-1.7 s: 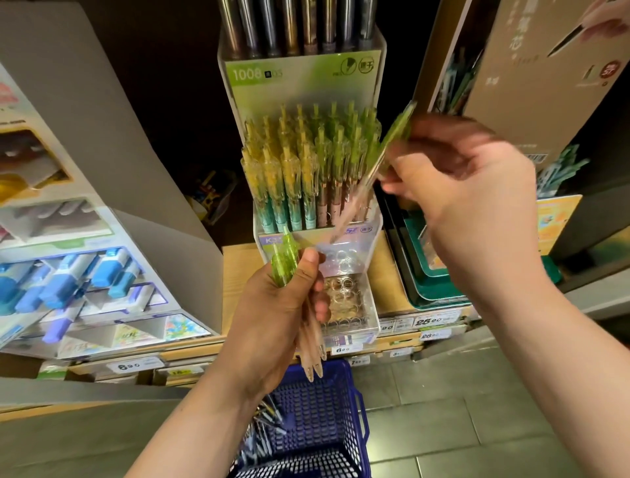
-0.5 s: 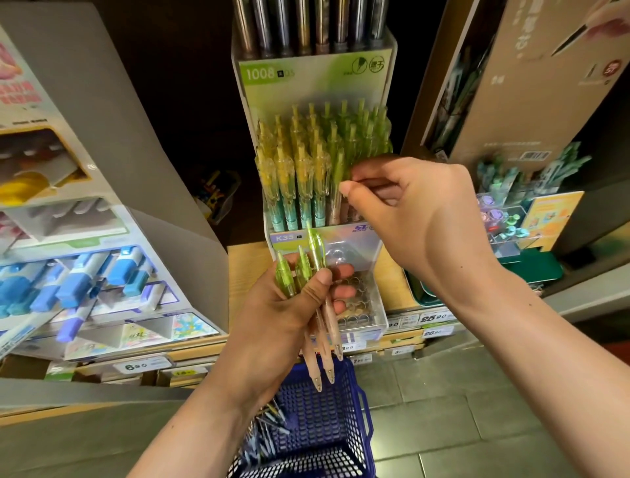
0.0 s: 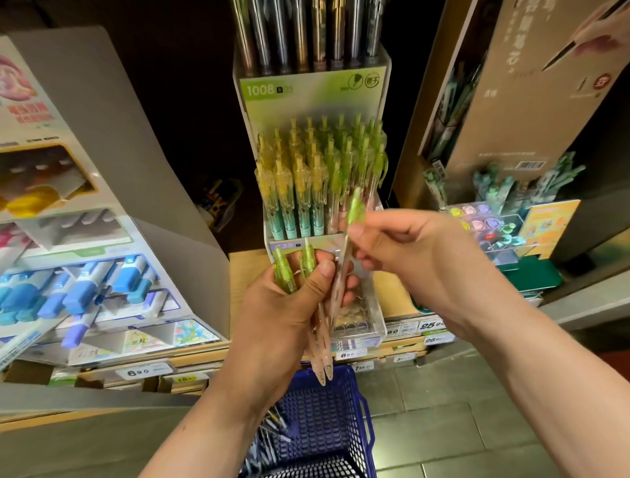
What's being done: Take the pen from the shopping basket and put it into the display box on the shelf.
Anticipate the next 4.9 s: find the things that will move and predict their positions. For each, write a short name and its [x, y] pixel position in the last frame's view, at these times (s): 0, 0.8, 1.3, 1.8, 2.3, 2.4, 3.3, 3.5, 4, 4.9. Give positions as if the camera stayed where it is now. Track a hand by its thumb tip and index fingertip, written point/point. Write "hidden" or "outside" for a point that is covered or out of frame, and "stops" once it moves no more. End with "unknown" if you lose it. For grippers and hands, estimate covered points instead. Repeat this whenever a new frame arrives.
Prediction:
green and pink pen: [345, 254] [348, 196] stops
green and pink pen: [319, 310] [315, 310] [332, 286] [397, 179] [363, 195] stops
green and pink pen: [301, 317] [305, 329] [316, 318] [313, 327] [330, 308] [333, 305] [378, 231] [415, 161] [378, 194] [381, 203]
left hand: [327, 266]/[341, 263] [322, 266]/[330, 274] [335, 248]/[349, 270] [326, 244]/[335, 297] [331, 278]/[359, 263] [337, 284]/[361, 257] [367, 258]/[369, 257] [356, 269]/[359, 255] [343, 279]/[351, 267] [268, 305]/[291, 300]
right hand: [350, 230]/[345, 234] [358, 190]/[360, 181] [345, 236]/[337, 222] [419, 162]/[422, 150] [375, 185]/[375, 170] [373, 190]/[375, 178] [396, 201]/[394, 193] [437, 142]/[430, 126] [385, 188]/[384, 178] [383, 244]/[389, 238]

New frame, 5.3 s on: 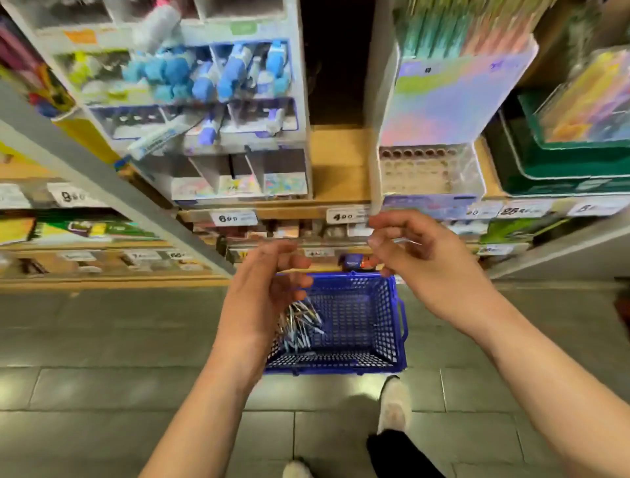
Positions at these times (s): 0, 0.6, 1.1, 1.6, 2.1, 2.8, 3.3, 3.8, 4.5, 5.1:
blue and lilac pen: hidden [309, 316] [309, 316] [316, 320] [294, 329] hidden hidden hidden hidden hidden
blue and lilac pen: hidden hidden hidden hidden hidden hidden [301, 322] [301, 316] [335, 330] [296, 319]
left hand: [274, 256]/[295, 254] [274, 328]/[283, 327] [284, 313]/[290, 316] [290, 317]/[295, 319] [291, 315]/[294, 315] [290, 316]/[295, 320] [288, 311]/[295, 315] [286, 313]/[290, 315] [301, 315]/[304, 314] [295, 308]/[298, 310]
right hand: [363, 249]/[363, 236] [314, 337]/[315, 332] [314, 326]/[325, 324] [321, 323]/[326, 330] [313, 340]/[317, 336] [303, 337]/[302, 334] [307, 337]/[308, 336] [316, 321]/[317, 319] [349, 332]/[354, 335] [304, 331]/[303, 331]

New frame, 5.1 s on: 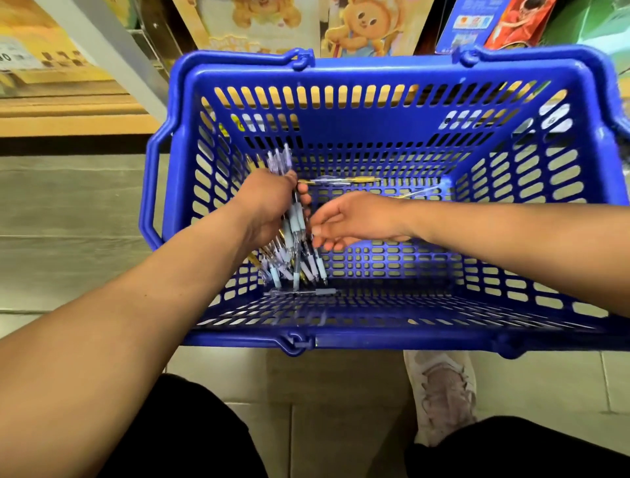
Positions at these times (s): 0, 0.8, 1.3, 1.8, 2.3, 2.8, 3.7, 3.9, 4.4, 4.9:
bunch of blue and lilac pens: [288, 200] [274, 210] [284, 212] [265, 211] [248, 200] [262, 212] [256, 197] [248, 197] [263, 205] [271, 209]
blue and lilac pen: [318, 258] [314, 214] [293, 210] hidden hidden hidden hidden hidden hidden hidden
blue and lilac pen: hidden hidden hidden [299, 234] [301, 234] [290, 209] hidden hidden hidden hidden
blue and lilac pen: [307, 292] [307, 292] [307, 292] [307, 292] [307, 292] [307, 292] [307, 292] [299, 282] [348, 229] [290, 181]
left hand: [291, 176]/[300, 180] [286, 191]/[285, 195] [297, 189]/[287, 193] [275, 189]/[281, 199] [274, 183]/[275, 189] [283, 197]/[289, 197] [271, 162]/[275, 176] [265, 162]/[268, 174] [283, 174]/[283, 184] [281, 182]/[291, 190]
right hand: [314, 234]/[311, 236] [317, 224]/[320, 230] [296, 218]/[296, 215] [315, 205]/[321, 213] [300, 217]/[307, 222] [290, 192]/[288, 198] [328, 281]/[324, 285] [333, 281]/[340, 278] [364, 247]/[367, 250] [304, 207]/[300, 208]

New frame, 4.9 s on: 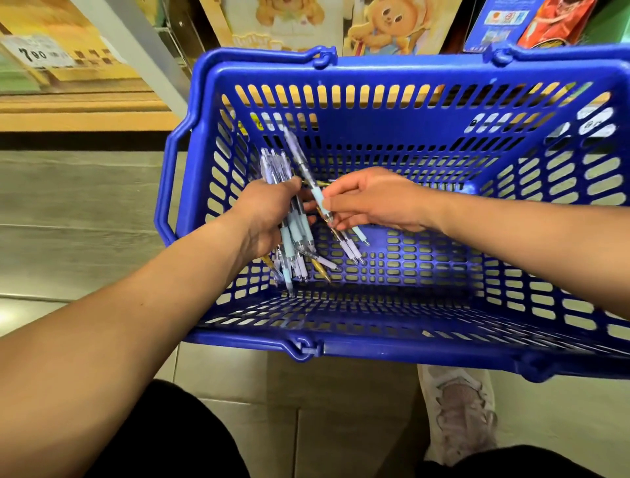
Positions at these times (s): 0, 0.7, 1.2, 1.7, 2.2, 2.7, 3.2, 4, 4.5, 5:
bunch of blue and lilac pens: [287, 207] [286, 191] [284, 197] [295, 197] [269, 175] [273, 174] [268, 170] [270, 172] [276, 182] [286, 193]
blue and lilac pen: [354, 229] [354, 229] [348, 210] [312, 194] hidden hidden hidden hidden hidden hidden
blue and lilac pen: [285, 271] [285, 271] [285, 271] [285, 271] [285, 271] [285, 271] [285, 271] [333, 260] [330, 217] [332, 200]
left hand: [299, 180]/[308, 189] [296, 167]/[302, 174] [305, 173]/[304, 183] [310, 176]/[310, 186] [281, 148]/[285, 148] [283, 146]/[288, 147] [279, 144]/[285, 145] [283, 149]/[288, 150] [288, 158]/[295, 161] [301, 174]/[306, 173]
right hand: [321, 206]/[317, 207] [354, 219]/[359, 219] [357, 225]/[362, 227] [310, 218]/[308, 220] [315, 263]/[290, 259] [338, 259]/[304, 261] [342, 254]/[304, 249] [345, 246]/[323, 247] [341, 217]/[339, 213] [332, 203]/[336, 190]

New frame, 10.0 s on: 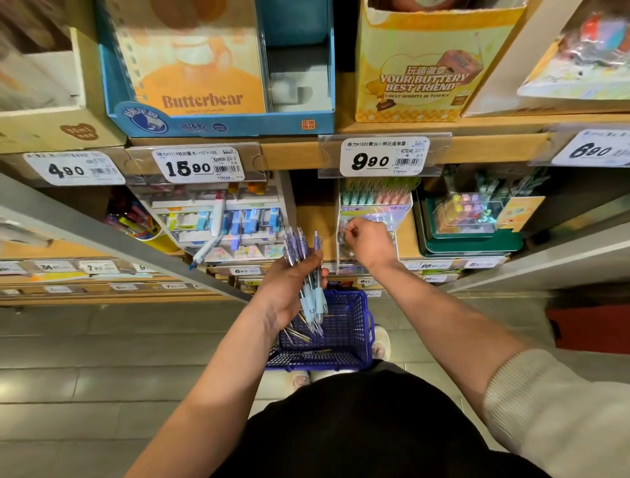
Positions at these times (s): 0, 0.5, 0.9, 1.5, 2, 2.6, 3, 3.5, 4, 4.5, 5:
bunch of blue and lilac pens: [307, 281] [313, 279] [323, 285] [316, 291] [315, 290] [309, 289] [314, 288] [313, 289] [307, 290] stops
blue and lilac pen: [319, 271] [325, 276] [335, 282] [375, 217] [352, 225] [350, 233] hidden hidden hidden hidden hidden
blue and lilac pen: hidden hidden hidden hidden [327, 275] [323, 274] [335, 270] [371, 223] [352, 235] [347, 243] hidden
left hand: [322, 257]/[322, 257] [335, 258]/[330, 259] [352, 266]/[327, 253] [332, 279]/[331, 273] [330, 271]/[326, 268] [325, 270]/[323, 263] [336, 268]/[336, 265] [329, 272]/[330, 266] [324, 267]/[321, 264] stops
right hand: [356, 235]/[348, 240] [332, 254]/[328, 257] [338, 262]/[338, 262] [384, 213]/[386, 212] [359, 219]/[360, 218] [359, 232]/[356, 235] [339, 249]/[330, 249] [382, 220]/[381, 216] [353, 228]/[354, 223] [349, 239]/[347, 242] [336, 242]/[335, 246]

